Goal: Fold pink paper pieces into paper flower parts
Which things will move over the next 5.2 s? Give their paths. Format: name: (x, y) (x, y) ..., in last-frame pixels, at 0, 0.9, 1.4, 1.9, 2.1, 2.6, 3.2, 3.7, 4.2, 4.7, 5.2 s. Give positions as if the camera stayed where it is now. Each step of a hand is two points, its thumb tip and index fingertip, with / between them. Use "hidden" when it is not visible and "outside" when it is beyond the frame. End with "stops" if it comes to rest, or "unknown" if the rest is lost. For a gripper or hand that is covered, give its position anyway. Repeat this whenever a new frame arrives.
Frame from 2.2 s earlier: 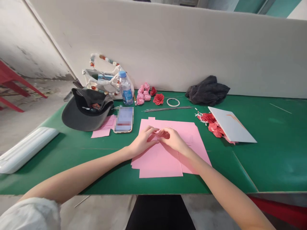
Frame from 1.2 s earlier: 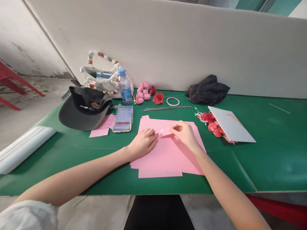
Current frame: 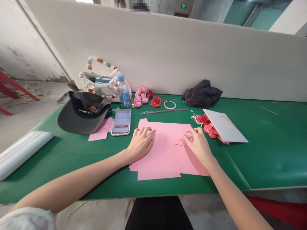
small pink paper piece: (179, 139) (175, 133) (175, 138) hidden hidden hidden hidden hidden hidden hidden hidden
long pink paper strip: (143, 123) (143, 123) (143, 123) (153, 126) (151, 131) (148, 124) (149, 128) (153, 124) (155, 135) (159, 138) (160, 137)
left hand: (153, 138)/(156, 132) (151, 137)/(155, 130) (148, 137)/(154, 133) (149, 128)/(152, 136) (148, 126)/(150, 132) (153, 134)/(153, 133) (150, 128)/(151, 132) (149, 128)/(150, 128) (154, 134)/(154, 134) stops
right hand: (183, 135)/(184, 132) (179, 136)/(176, 130) (157, 155)/(149, 138) (162, 128)/(158, 124) (160, 132)/(153, 131) (155, 137)/(153, 139) (157, 132)/(158, 132) (159, 130)/(158, 130) (159, 131)/(158, 134) (158, 131)/(159, 136) (158, 133)/(159, 137)

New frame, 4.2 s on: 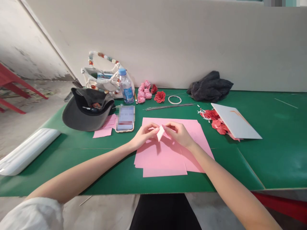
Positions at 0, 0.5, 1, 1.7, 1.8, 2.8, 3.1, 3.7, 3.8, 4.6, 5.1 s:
left hand: (159, 131)/(160, 131) (160, 131)/(161, 130) (161, 132)/(161, 131) (157, 126)/(154, 127) (157, 126)/(154, 128) (158, 129)/(157, 128) (159, 131)/(159, 129) (160, 131)/(159, 129) (160, 131)/(160, 129) (158, 128)/(156, 128) (158, 129)/(156, 124)
right hand: (164, 128)/(163, 131) (164, 128)/(164, 133) (163, 130)/(164, 133) (163, 128)/(170, 123) (164, 127)/(170, 123) (164, 128)/(166, 128) (163, 129)/(163, 132) (163, 129)/(162, 131) (163, 129)/(162, 131) (163, 128)/(165, 124) (165, 127)/(165, 124)

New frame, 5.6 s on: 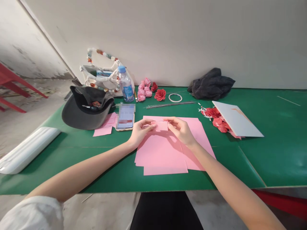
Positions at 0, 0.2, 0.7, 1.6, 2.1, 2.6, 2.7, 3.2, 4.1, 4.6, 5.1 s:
long pink paper strip: (161, 126) (161, 130) (164, 134) (165, 131) (162, 126) (161, 127) (161, 127) (162, 126) (162, 132) (170, 138) (169, 138)
left hand: (157, 126)/(155, 123) (160, 130)/(159, 128) (160, 130)/(161, 127) (160, 128)/(158, 126) (157, 126)/(156, 121) (157, 124)/(154, 126) (156, 123)/(153, 126) (153, 121)/(154, 129) (159, 133)/(163, 127) (165, 143)/(163, 144) (165, 144)/(163, 141)
right hand: (168, 124)/(163, 121) (163, 130)/(162, 127) (164, 127)/(164, 127) (166, 124)/(162, 125) (165, 125)/(166, 122) (168, 122)/(169, 127) (167, 123)/(169, 128) (169, 121)/(169, 124) (172, 131)/(168, 134) (179, 136)/(178, 130) (179, 135)/(176, 132)

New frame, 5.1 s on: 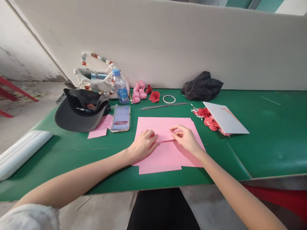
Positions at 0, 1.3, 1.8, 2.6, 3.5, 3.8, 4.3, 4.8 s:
long pink paper strip: (164, 137) (163, 137) (163, 138) (156, 140) (159, 129) (160, 131) (157, 138) (165, 143)
left hand: (160, 143)/(158, 141) (159, 142)/(157, 142) (156, 143)/(155, 146) (159, 143)/(156, 141) (158, 127)/(158, 126) (155, 123)/(157, 122) (160, 135)/(164, 134) (159, 146)/(158, 147)
right hand: (172, 134)/(170, 132) (172, 137)/(169, 136) (173, 137)/(169, 137) (191, 130)/(190, 129) (163, 127)/(161, 129) (162, 127)/(163, 130) (165, 132)/(167, 136) (174, 140)/(173, 135)

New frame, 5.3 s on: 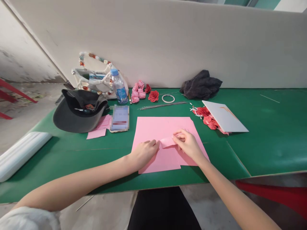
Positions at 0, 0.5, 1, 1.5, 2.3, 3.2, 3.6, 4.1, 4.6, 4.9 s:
long pink paper strip: (166, 142) (166, 143) (172, 145) (182, 133) (181, 131) (181, 133) (179, 132) (179, 132) (161, 127) (158, 130)
left hand: (156, 148)/(156, 148) (155, 149)/(158, 146) (156, 149)/(158, 147) (159, 150)/(154, 147) (159, 150)/(153, 146) (161, 142)/(160, 140) (161, 142)/(160, 142) (161, 144)/(161, 143) (157, 133)/(156, 123) (155, 132)/(153, 131)
right hand: (173, 137)/(174, 137) (174, 141)/(171, 136) (179, 142)/(175, 138) (190, 130)/(190, 130) (189, 130)/(189, 131) (189, 131)/(189, 132) (180, 136)/(180, 128) (181, 138)/(184, 131) (165, 129)/(162, 126) (160, 134)/(160, 130)

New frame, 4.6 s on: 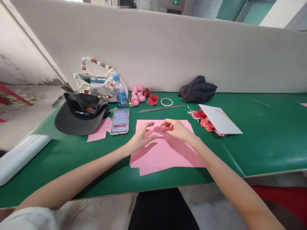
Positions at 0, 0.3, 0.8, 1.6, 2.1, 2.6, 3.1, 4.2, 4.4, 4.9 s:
long pink paper strip: (161, 130) (158, 132) (158, 133) (156, 132) (156, 134) (160, 126) (170, 125) (156, 124) (156, 123) (156, 120)
large pink paper sheet: (158, 150) (158, 150) (158, 150) (158, 150) (158, 150) (158, 150) (158, 148) (157, 142) stops
left hand: (157, 135)/(156, 125) (154, 134)/(152, 134) (156, 135)/(155, 133) (154, 133)/(154, 134) (154, 134)/(150, 137) (155, 132)/(152, 133) (154, 156)/(158, 135) (153, 125)/(155, 124) (152, 125)/(154, 124) (153, 119)/(153, 119)
right hand: (164, 131)/(161, 129) (159, 136)/(160, 133) (162, 134)/(162, 134) (161, 133)/(161, 133) (158, 133)/(160, 134) (162, 126)/(166, 125) (172, 125)/(173, 125) (159, 125)/(159, 124) (160, 124)/(159, 124) (157, 119)/(159, 120)

